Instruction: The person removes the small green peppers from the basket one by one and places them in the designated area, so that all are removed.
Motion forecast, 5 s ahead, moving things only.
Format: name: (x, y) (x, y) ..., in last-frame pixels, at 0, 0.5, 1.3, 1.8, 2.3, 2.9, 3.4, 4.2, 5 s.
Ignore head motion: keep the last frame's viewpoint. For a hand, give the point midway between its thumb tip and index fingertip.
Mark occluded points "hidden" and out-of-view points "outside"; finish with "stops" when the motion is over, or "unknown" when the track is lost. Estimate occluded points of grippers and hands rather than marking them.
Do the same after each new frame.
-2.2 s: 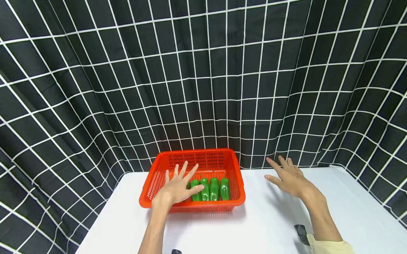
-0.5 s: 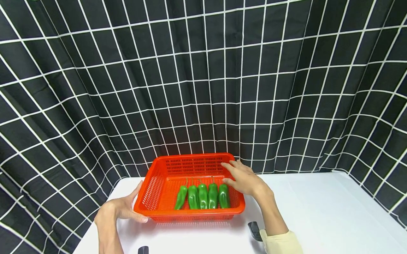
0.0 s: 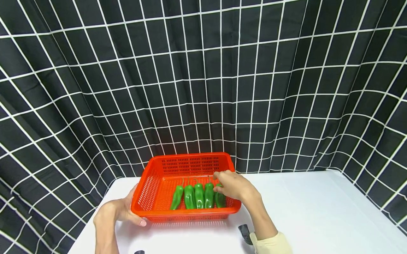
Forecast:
small green pepper: (220, 199) (220, 193) (219, 191) (220, 190) hidden hidden (213, 180) (238, 165) (247, 188)
right hand: (217, 188) (220, 207) (219, 208) (222, 204) (219, 201) (223, 194) (226, 188) (246, 172) (254, 188)

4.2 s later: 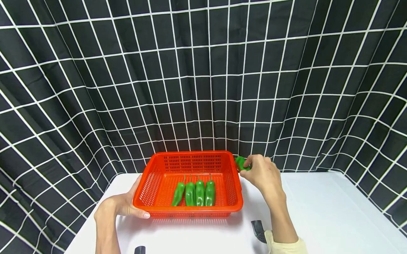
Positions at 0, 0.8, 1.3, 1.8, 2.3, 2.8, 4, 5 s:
small green pepper: (242, 164) (250, 187) (249, 194) stops
right hand: (249, 171) (256, 187) (256, 195) (256, 196) (256, 188) (255, 182) (232, 172) (212, 202)

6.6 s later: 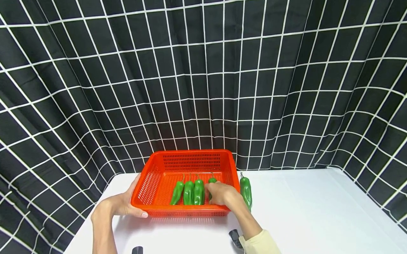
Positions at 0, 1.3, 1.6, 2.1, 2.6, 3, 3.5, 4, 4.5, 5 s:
small green pepper: (212, 189) (212, 180) (216, 178) (224, 175) (230, 174) (238, 173) (255, 179) (257, 190) (255, 193) (255, 193)
right hand: (213, 202) (214, 191) (218, 190) (224, 187) (231, 185) (239, 183) (258, 187) (262, 193) (262, 201) (264, 203)

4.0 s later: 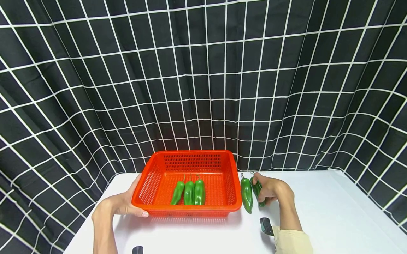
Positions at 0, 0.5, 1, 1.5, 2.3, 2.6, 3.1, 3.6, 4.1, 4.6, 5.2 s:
right hand: (262, 194) (263, 202) (265, 204) (265, 201) (258, 180) (248, 178) (231, 178) (215, 182) (204, 195) (205, 203) (208, 202)

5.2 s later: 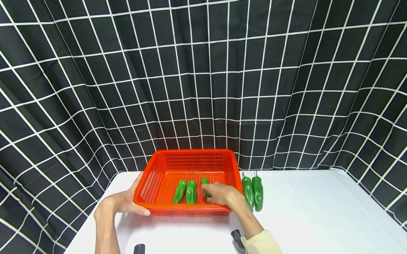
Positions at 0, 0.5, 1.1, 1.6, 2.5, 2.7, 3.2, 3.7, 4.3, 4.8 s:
small green pepper: (206, 188) (208, 188) (209, 188) (208, 185) (216, 172) (222, 171) (239, 170) (257, 171) (271, 185) (270, 192)
right hand: (209, 201) (212, 200) (213, 201) (212, 198) (220, 182) (226, 180) (242, 179) (257, 180) (273, 189) (275, 195)

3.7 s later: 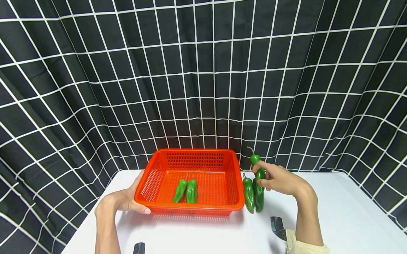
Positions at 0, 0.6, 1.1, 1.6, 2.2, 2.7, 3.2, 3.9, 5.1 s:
small green pepper: (259, 172) (273, 187) (271, 193) (269, 194) (268, 193) (268, 194) (268, 197) stops
right hand: (259, 181) (274, 190) (276, 196) (273, 191) (274, 191) (276, 189) (271, 184) (230, 183) (204, 201)

